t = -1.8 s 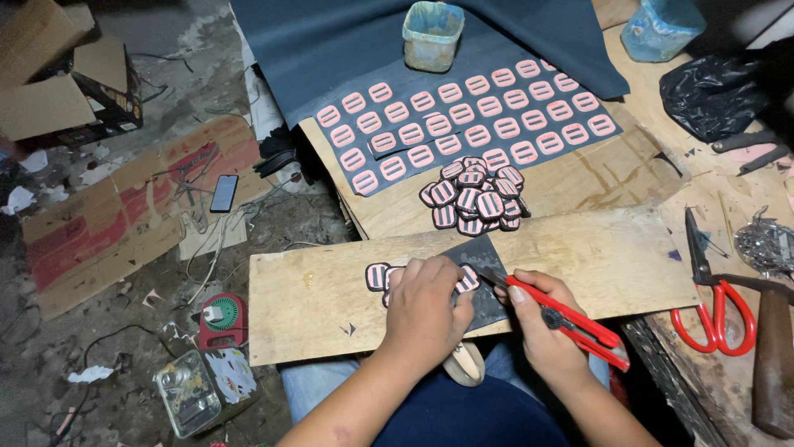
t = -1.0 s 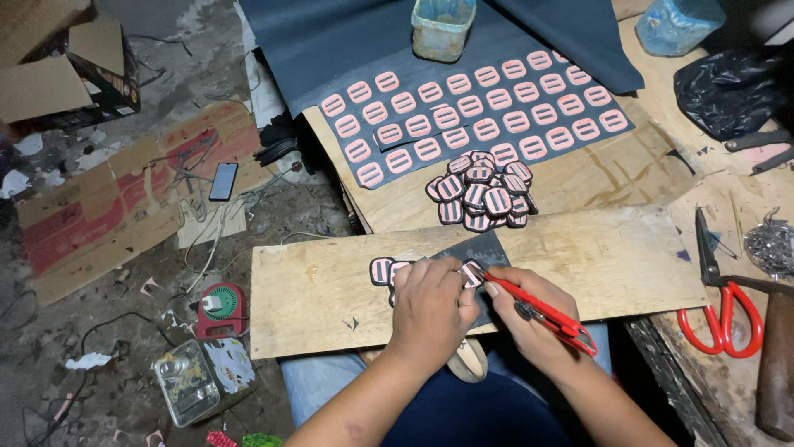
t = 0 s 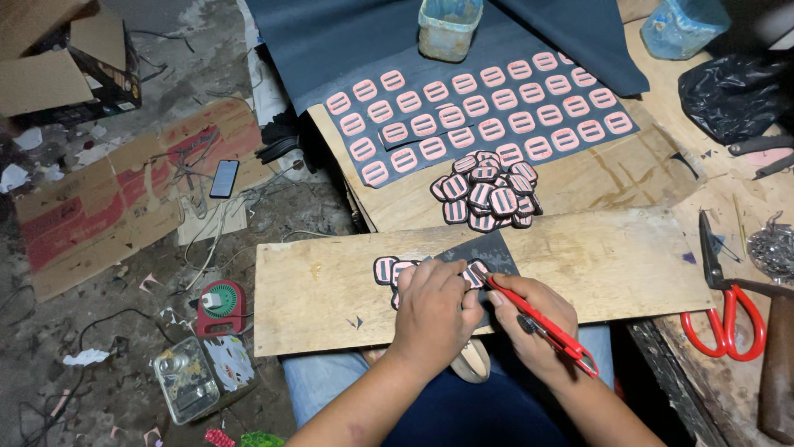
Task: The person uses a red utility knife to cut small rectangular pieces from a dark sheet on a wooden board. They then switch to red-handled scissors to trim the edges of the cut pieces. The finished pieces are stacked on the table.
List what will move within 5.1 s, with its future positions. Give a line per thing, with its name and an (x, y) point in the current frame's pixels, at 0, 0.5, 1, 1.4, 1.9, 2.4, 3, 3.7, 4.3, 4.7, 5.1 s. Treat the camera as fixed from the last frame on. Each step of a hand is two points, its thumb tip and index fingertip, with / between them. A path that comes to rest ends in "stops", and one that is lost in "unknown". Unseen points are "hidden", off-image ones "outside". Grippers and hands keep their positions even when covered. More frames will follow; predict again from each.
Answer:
red utility knife: (541, 323) (522, 329) (546, 337) (543, 337) (580, 324) (573, 322) (589, 313) (566, 313) (554, 317) stops
pink and black buckle piece: (475, 273) (477, 272) (482, 274) (483, 276) (500, 195) (506, 200) stops
pink and black buckle piece: (403, 272) (403, 272) (403, 272) (403, 272) (405, 272) (408, 271) (476, 265) (483, 285) stops
left hand: (473, 299)/(466, 286) (473, 297)/(468, 285) (469, 290)/(472, 266) (467, 286)/(469, 263) (487, 194)/(475, 172) (410, 273)/(406, 257) (472, 285)/(470, 255) (480, 296)/(475, 281) (479, 304)/(477, 285) stops
right hand: (494, 298)/(500, 281) (482, 301)/(488, 284) (499, 311)/(503, 292) (504, 314)/(508, 298) (546, 296)/(541, 280) (537, 296)/(533, 280) (555, 284)/(544, 271) (526, 291)/(524, 273) (513, 292)/(513, 275) stops

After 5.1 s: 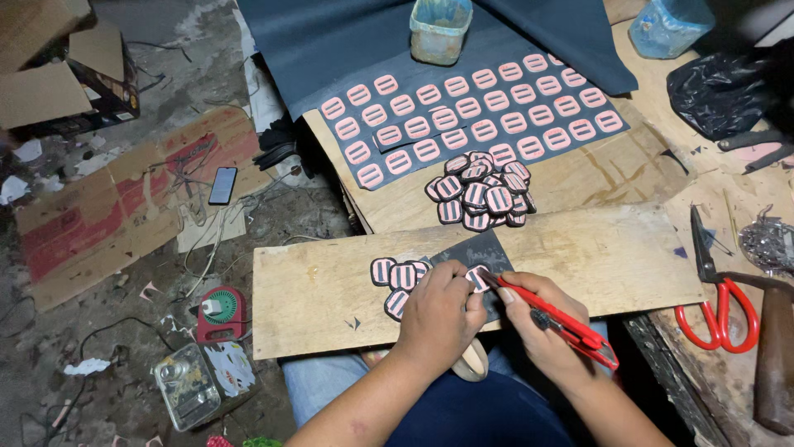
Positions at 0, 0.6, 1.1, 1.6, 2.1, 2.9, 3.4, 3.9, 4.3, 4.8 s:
red utility knife: (552, 318) (523, 342) (540, 344) (562, 340) (553, 341) (574, 339) (577, 333) (559, 306) (549, 305) (556, 321)
pink and black buckle piece: (479, 278) (481, 277) (490, 286) (486, 280) (493, 285) (481, 198) stops
pink and black buckle piece: (402, 277) (402, 277) (402, 277) (402, 277) (402, 277) (407, 272) (409, 269) (476, 278) stops
left hand: (475, 300)/(470, 288) (474, 302)/(471, 289) (473, 297)/(477, 284) (469, 290)/(475, 276) (472, 295)/(479, 284) (419, 241)/(419, 229) (424, 271)/(418, 262) (477, 297)/(466, 272) (475, 298)/(471, 278) (475, 298)/(469, 279)
right hand: (508, 295)/(509, 278) (486, 309)/(491, 294) (500, 312)/(504, 298) (515, 310)/(522, 292) (507, 311)/(511, 297) (536, 310)/(535, 295) (540, 305)/(536, 290) (518, 287)/(519, 269) (506, 283)/(504, 268) (506, 296)/(506, 280)

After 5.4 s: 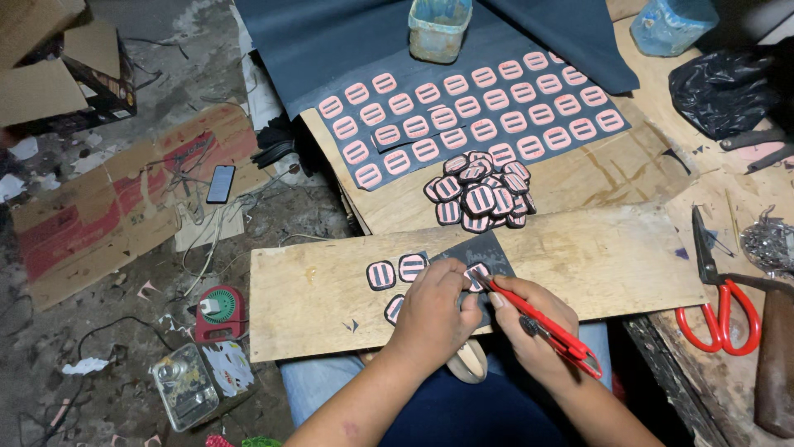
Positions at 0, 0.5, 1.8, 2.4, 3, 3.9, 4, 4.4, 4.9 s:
red utility knife: (543, 323) (527, 341) (568, 343) (565, 333) (573, 322) (535, 309) (540, 309) (551, 320) (518, 337)
pink and black buckle piece: (476, 277) (480, 275) (482, 198) stops
pink and black buckle piece: (412, 267) (412, 267) hidden (413, 271) (463, 284) (467, 279) stops
left hand: (472, 301)/(467, 284) (472, 300)/(469, 283) (474, 206)/(462, 182) (412, 273)/(400, 258) (462, 302)/(448, 268) (465, 301)/(457, 283) stops
right hand: (495, 299)/(501, 280) (488, 307)/(493, 291) (528, 311)/(531, 293) (527, 306)/(528, 287) (530, 298)/(530, 280) (488, 290)/(488, 275) (492, 292)/(491, 279) (499, 295)/(500, 278) (476, 303)/(482, 287)

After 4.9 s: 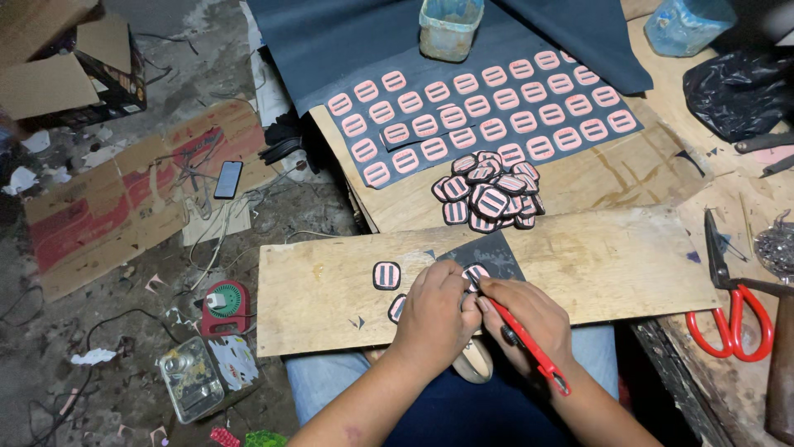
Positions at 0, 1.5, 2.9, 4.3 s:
red utility knife: (525, 338) (571, 342) (558, 313) (556, 312)
pink and black buckle piece: (475, 277) (506, 190) stops
pink and black buckle piece: (386, 276) (386, 276) (486, 284) (488, 276)
left hand: (470, 300)/(466, 285) (477, 202)/(470, 180) (474, 296)/(481, 276) (484, 297)/(482, 278)
right hand: (483, 303)/(489, 288) (534, 315)/(535, 293) (519, 288)/(522, 270) (511, 293)/(511, 281)

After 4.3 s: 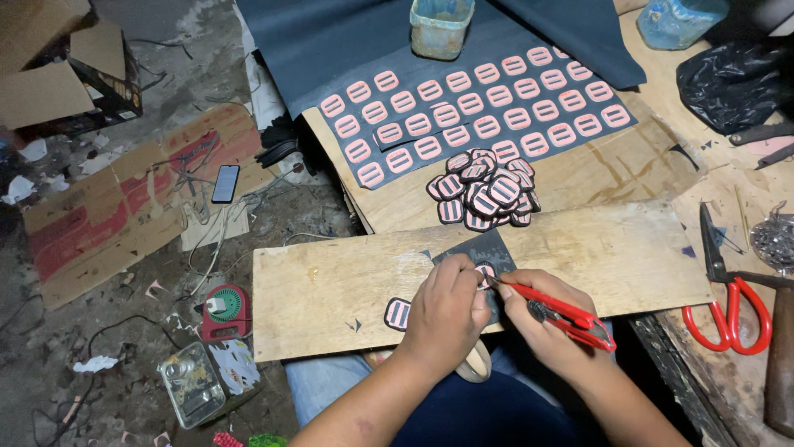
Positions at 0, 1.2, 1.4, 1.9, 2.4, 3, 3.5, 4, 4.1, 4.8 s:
red utility knife: (553, 310) (537, 333) (547, 338) (545, 342) (570, 332) (571, 324) (574, 318) (548, 300) (544, 301) (553, 314)
pink and black buckle piece: (484, 276) (482, 272) (483, 276) (485, 277) (501, 186) stops
pink and black buckle piece: (398, 314) (398, 314) (398, 314) (398, 314) (401, 310) (403, 306) (475, 272) stops
left hand: (481, 296)/(478, 277) (476, 296)/(473, 276) (475, 291)/(474, 269) (469, 284)/(468, 261) (478, 195)/(467, 171) (416, 313)/(408, 298) (480, 293)/(471, 260) (472, 292)/(469, 274) stops
right hand: (508, 292)/(508, 280) (494, 305)/(499, 288) (500, 309)/(506, 290) (506, 312)/(511, 296) (533, 304)/(532, 286) (533, 297)/(532, 280) (532, 290)/(532, 272) (503, 280)/(503, 262) (501, 281)/(501, 263) (504, 285)/(506, 269)

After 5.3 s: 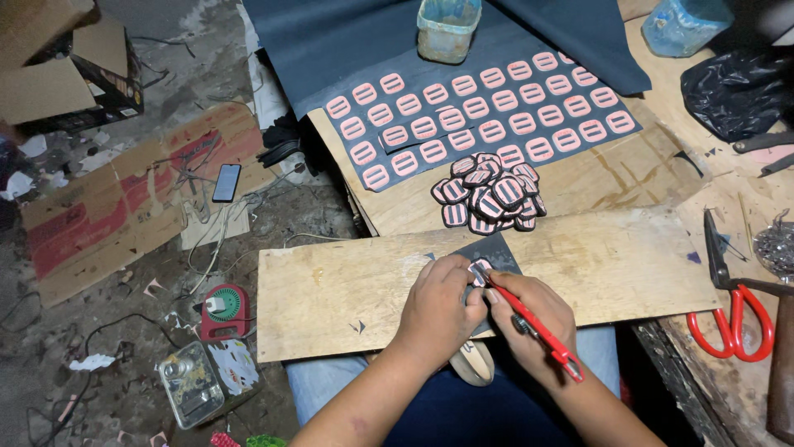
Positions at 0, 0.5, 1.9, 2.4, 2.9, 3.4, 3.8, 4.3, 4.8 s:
red utility knife: (533, 324) (544, 329) (641, 237) (625, 178) (635, 177) stops
red-handled scissors: (727, 289) (727, 289) (727, 289) (727, 289) (727, 289) (724, 292) (733, 297) (759, 301) (534, 364)
left hand: (475, 295)/(471, 279) (477, 294)/(474, 278) (468, 286)/(483, 264) (462, 285)/(475, 263) (462, 282)/(467, 256) (469, 276)/(474, 249) (467, 281)/(476, 257) (467, 282)/(477, 257) (495, 324)/(494, 292)
right hand: (490, 296)/(497, 279) (498, 302)/(502, 284) (630, 215)/(634, 195) (648, 160)/(641, 157) (706, 242)/(712, 231) (696, 312)/(737, 292) (710, 312)/(748, 297) (730, 320)/(737, 300) (560, 391)/(527, 359)

